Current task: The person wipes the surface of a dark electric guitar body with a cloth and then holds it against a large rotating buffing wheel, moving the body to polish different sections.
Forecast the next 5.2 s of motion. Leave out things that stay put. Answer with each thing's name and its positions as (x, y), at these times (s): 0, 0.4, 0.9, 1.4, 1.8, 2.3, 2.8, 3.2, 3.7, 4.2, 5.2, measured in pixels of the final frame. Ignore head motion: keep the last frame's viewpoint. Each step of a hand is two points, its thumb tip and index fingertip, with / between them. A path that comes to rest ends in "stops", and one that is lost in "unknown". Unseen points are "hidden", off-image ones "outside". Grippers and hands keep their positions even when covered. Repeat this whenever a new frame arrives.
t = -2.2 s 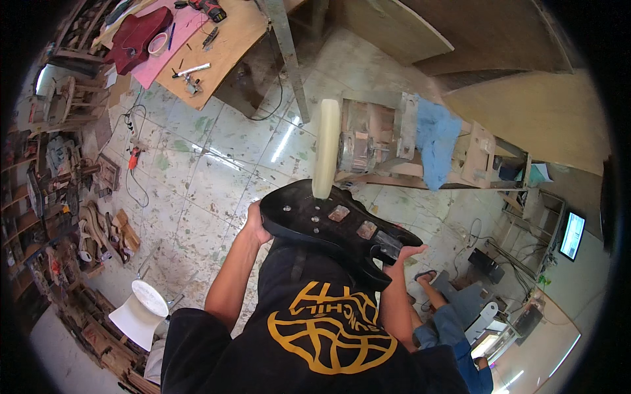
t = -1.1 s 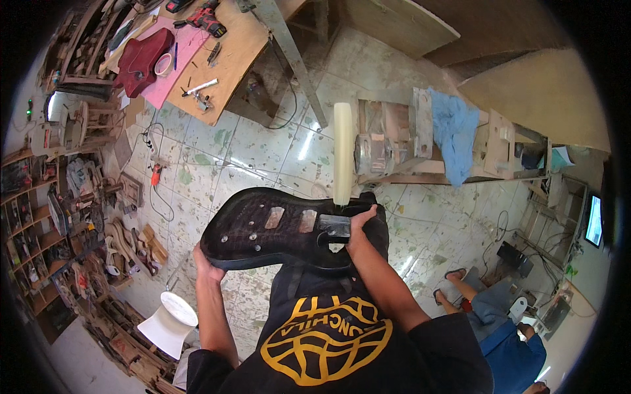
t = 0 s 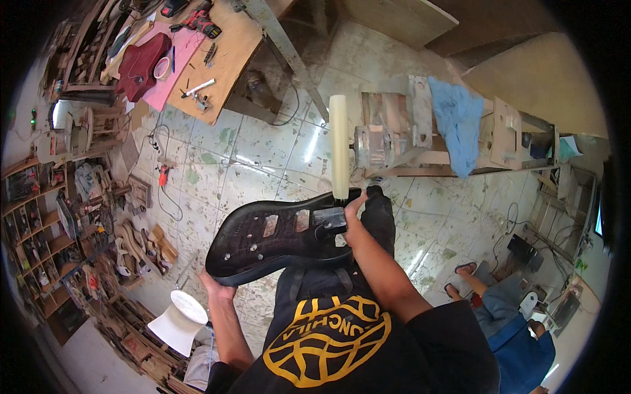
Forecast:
black electric guitar body: (278, 236) (288, 230) (302, 225) (326, 222) (348, 225) (376, 231) (399, 231) (404, 227) (387, 217) (389, 215) (371, 210)
left hand: (209, 259)/(222, 247) (219, 253)/(232, 240) (229, 244)/(244, 232) (252, 228)/(268, 220) (273, 221)/(290, 214) (308, 208)/(329, 205) (341, 197)/(359, 199) (342, 191)/(359, 196) (325, 191)/(341, 190) (328, 189)/(343, 189) (306, 190)/(322, 188)

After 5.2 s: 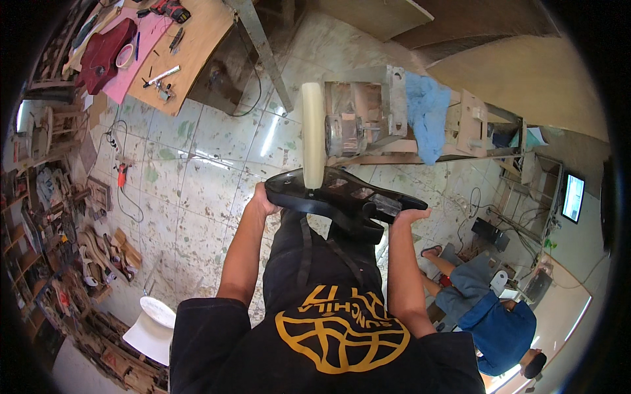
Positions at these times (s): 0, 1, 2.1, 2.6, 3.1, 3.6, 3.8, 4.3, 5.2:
black electric guitar body: (339, 199) (336, 197) (372, 211) (360, 217) (338, 203) (328, 196) (321, 194) (308, 196) (296, 203)
left hand: (271, 181)/(287, 179) (269, 179)/(284, 178) (307, 181)/(324, 182) (294, 190)/(313, 189) (272, 183)/(288, 179) (257, 180)/(272, 177) (250, 182)/(265, 178) (237, 188)/(252, 183) (226, 199)/(240, 196)
right hand: (434, 208)/(422, 192) (426, 204)/(412, 188) (453, 239)/(442, 229) (449, 235)/(435, 220) (434, 212)/(423, 196) (421, 205)/(409, 190) (416, 201)/(401, 186) (406, 195)/(387, 181) (399, 198)/(377, 180)

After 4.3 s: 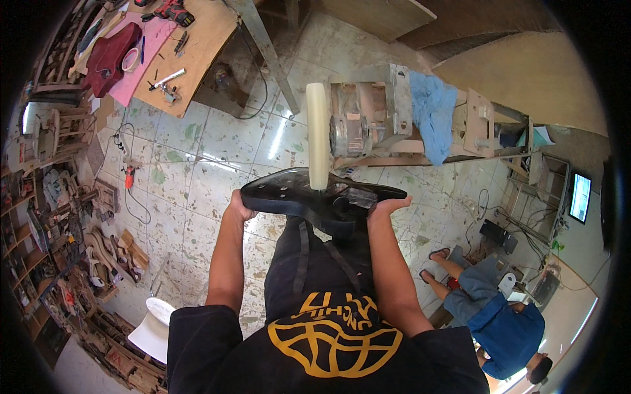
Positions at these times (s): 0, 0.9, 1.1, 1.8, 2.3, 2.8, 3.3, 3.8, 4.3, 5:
black electric guitar body: (315, 198) (304, 205) (306, 209) (335, 208) (341, 206) (352, 210) (343, 213) (313, 221) (355, 230) (325, 233)
left hand: (245, 189)/(260, 185) (234, 200)/(248, 197) (235, 202)/(250, 199) (264, 193)/(278, 191) (271, 192)/(286, 189) (284, 189)/(301, 187) (273, 198)/(289, 194) (240, 213)/(255, 208) (284, 204)/(301, 202) (243, 225)/(262, 220)
right hand: (414, 197)/(395, 183) (407, 200)/(384, 181) (413, 206)/(391, 187) (442, 218)/(422, 197) (448, 218)/(431, 198) (461, 229)/(444, 211) (458, 231)/(442, 210) (435, 220)/(411, 199) (464, 252)/(451, 232) (440, 234)/(421, 215)

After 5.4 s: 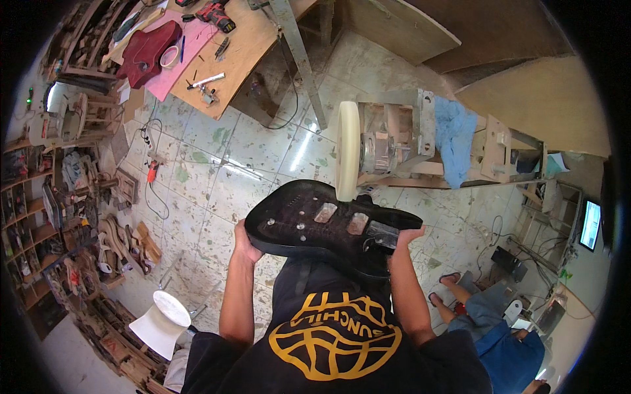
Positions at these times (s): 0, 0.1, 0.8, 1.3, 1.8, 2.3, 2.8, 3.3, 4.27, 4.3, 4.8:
black electric guitar body: (325, 226) (319, 222) (270, 229) (224, 260) (181, 268) (166, 236) (160, 242) (205, 288) (220, 289) (221, 289) (227, 313)
left hand: (254, 216)/(271, 210) (247, 215)/(264, 209) (193, 238)/(206, 230) (173, 303)/(175, 285) (167, 302)/(159, 279) (155, 279)/(143, 254) (147, 281)/(134, 252) (160, 263)/(155, 226) (161, 271)/(162, 229) (161, 271)/(163, 229) (157, 286)/(157, 242)
right hand: (427, 225)/(412, 209) (416, 220)/(401, 205) (365, 204)/(347, 194) (319, 166)/(278, 169) (441, 46)/(191, 58) (471, 275)/(321, 156) (570, 236)/(474, 65) unknown

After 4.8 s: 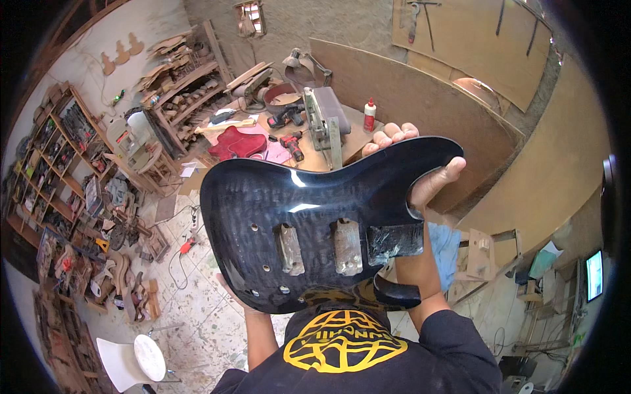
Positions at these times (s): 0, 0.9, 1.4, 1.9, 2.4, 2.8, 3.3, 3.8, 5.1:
black electric guitar body: (315, 234) (270, 309) (305, 328) (307, 303) (311, 300) (314, 299) (314, 298) (320, 295) (320, 299)
left hand: (215, 277)/(235, 249) (182, 329)/(211, 319) (235, 305)/(258, 312) (255, 252)/(277, 267) (269, 247)/(289, 262) (275, 247)/(295, 261) (276, 246)/(296, 262) (275, 252)/(294, 268) (268, 262)/(284, 278)
right hand: (467, 164)/(413, 134) (351, 262)/(320, 263) (379, 311)/(354, 312) (391, 316)/(367, 320) (390, 317)/(367, 322) (388, 316)/(366, 320) (386, 314)/(364, 317) (387, 308)/(366, 307) (385, 302)/(369, 296)

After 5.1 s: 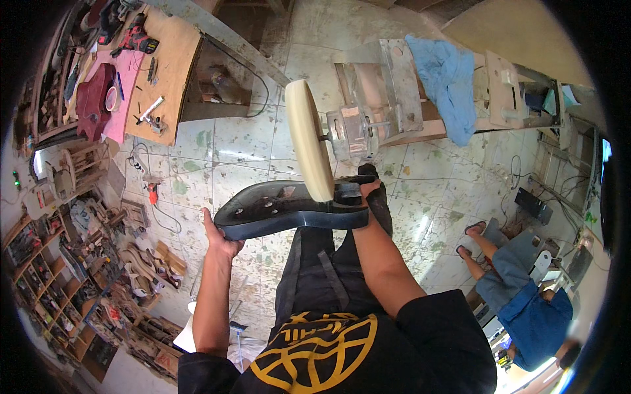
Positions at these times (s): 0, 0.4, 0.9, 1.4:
black electric guitar body: (291, 207) (297, 205) (317, 200) (348, 195)
left hand: (203, 209)/(234, 207) (210, 206)/(240, 204) (234, 206)/(258, 201) (266, 197)/(291, 191)
right hand: (381, 169)/(356, 158) (392, 172)/(369, 159) (415, 179)/(396, 164) (440, 181)/(425, 163)

